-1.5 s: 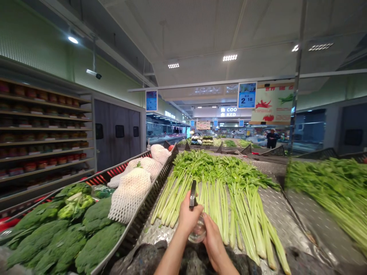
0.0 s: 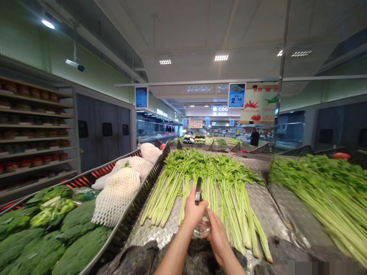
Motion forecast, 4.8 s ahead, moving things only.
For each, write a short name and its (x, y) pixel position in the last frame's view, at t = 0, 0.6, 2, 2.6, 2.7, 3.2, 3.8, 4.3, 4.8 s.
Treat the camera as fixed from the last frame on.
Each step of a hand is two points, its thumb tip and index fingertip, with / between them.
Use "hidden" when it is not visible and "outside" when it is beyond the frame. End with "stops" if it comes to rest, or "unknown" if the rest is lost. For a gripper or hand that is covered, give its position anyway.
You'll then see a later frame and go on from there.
clear spray bottle with black trigger head: (200, 213) (206, 212) (230, 219) (241, 218) (241, 219) (244, 220) (249, 230) (239, 225) (220, 218)
left hand: (203, 203)/(203, 194) (209, 204)/(209, 192) (233, 210)/(232, 198) (242, 211)/(241, 201) (243, 212)/(242, 200) (245, 213)/(244, 200) (253, 223)/(250, 206) (243, 218)/(240, 202) (223, 211)/(219, 195)
right hand: (209, 210)/(203, 206) (214, 209)/(209, 205) (239, 216)/(232, 211) (249, 218)/(242, 214) (250, 219)/(243, 215) (252, 220)/(243, 214) (256, 229)/(248, 222) (247, 225)/(239, 219) (227, 216)/(221, 211)

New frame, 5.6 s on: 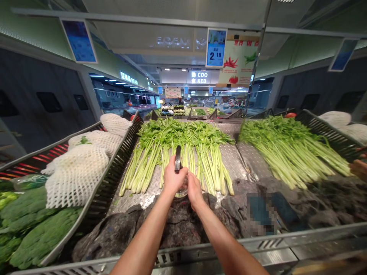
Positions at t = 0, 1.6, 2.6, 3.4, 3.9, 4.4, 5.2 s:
clear spray bottle with black trigger head: (179, 173) (144, 186) (149, 192) (97, 214) (94, 206) (99, 199) (92, 197)
dark grey felt cloth: (179, 222) (179, 222) (179, 222) (162, 225) (182, 226) (164, 217) (183, 231)
left hand: (184, 168)/(182, 160) (148, 180)/(147, 174) (153, 186)/(152, 178) (104, 202)/(104, 195) (101, 197)/(102, 187) (108, 190)/(110, 184) (101, 193)/(101, 183)
right hand: (189, 173)/(182, 172) (155, 185)/(150, 186) (158, 190)/(152, 188) (156, 213)/(150, 208) (189, 215)/(186, 211) (113, 255)/(110, 227) (198, 242)/(185, 238)

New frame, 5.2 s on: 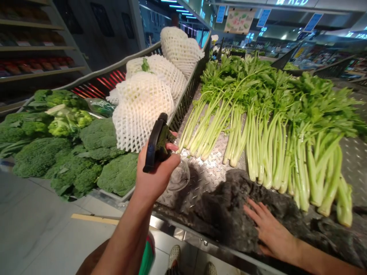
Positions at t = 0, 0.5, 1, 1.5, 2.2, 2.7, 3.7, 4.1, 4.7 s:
clear spray bottle with black trigger head: (167, 157) (180, 156) (210, 161) (252, 171) (341, 181) (302, 181) (252, 167) (253, 167) (262, 166)
dark grey felt cloth: (241, 215) (213, 200) (232, 210) (239, 214) (270, 234) (257, 233) stops
left hand: (177, 154)/(178, 139) (192, 151)/(191, 142) (220, 154)/(218, 134) (270, 160)/(262, 139) outside/(356, 147) (341, 180)/(342, 155) (262, 166)/(263, 150) (268, 165)/(267, 148) (280, 164)/(279, 149)
right hand: (264, 241)/(244, 226) (187, 203)/(177, 192) (232, 231)/(217, 203) (230, 231)/(220, 206) (269, 242)/(259, 211) (322, 186)/(288, 168) (268, 167)/(249, 163) (271, 167)/(252, 159) (280, 170)/(260, 160)

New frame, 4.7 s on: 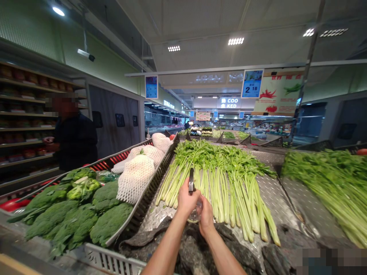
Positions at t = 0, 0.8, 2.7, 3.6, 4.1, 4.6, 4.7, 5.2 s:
clear spray bottle with black trigger head: (193, 196) (202, 192) (222, 196) (236, 200) (245, 201) (255, 207) (257, 208) (266, 211)
left hand: (196, 191)/(195, 184) (206, 186)/(205, 179) (227, 191)/(224, 180) (240, 196)/(236, 183) (250, 198)/(244, 183) (260, 203)/(256, 188) (263, 204)/(257, 189) (272, 208)/(267, 193)
right hand: (202, 196)/(196, 194) (213, 195)/(206, 190) (233, 199)/(225, 194) (248, 206)/(238, 201) (259, 207)/(247, 202) (270, 214)/(258, 207) (272, 215)/(259, 208) (281, 221)/(268, 213)

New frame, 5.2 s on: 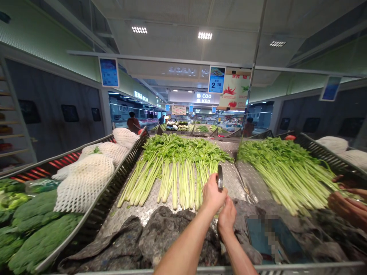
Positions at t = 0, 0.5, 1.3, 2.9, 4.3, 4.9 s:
clear spray bottle with black trigger head: (219, 192) (223, 193) (220, 192) (175, 186) (148, 208) (153, 212)
left hand: (222, 190)/(220, 178) (226, 189)/(223, 176) (223, 190)/(219, 175) (177, 182)/(174, 171) (142, 209)/(147, 210) (148, 212)/(150, 215)
right hand: (229, 198)/(221, 194) (233, 197)/(225, 193) (229, 197)/(222, 193) (184, 189)/(179, 186) (144, 195)/(149, 185) (151, 197)/(153, 190)

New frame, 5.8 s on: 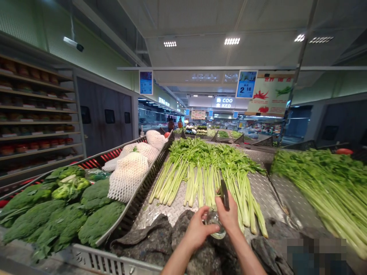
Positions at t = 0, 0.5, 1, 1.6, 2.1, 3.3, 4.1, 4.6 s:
clear spray bottle with black trigger head: (220, 212) (229, 219) (248, 227) (253, 224) (240, 228) (220, 220) (224, 206) (223, 210)
left hand: (219, 228)/(211, 209) (230, 239)/(220, 213) (247, 247)/(238, 218) (250, 242)/(243, 215) (230, 252)/(229, 224) (222, 241)/(212, 213) (222, 220)/(215, 199) (221, 224)/(215, 203)
right hand: (217, 196)/(218, 192) (227, 202)/(227, 198) (246, 208)/(246, 204) (252, 207)/(252, 203) (238, 218)/(238, 210) (217, 211)/(219, 203) (223, 196)/(225, 191) (222, 199)/(223, 193)

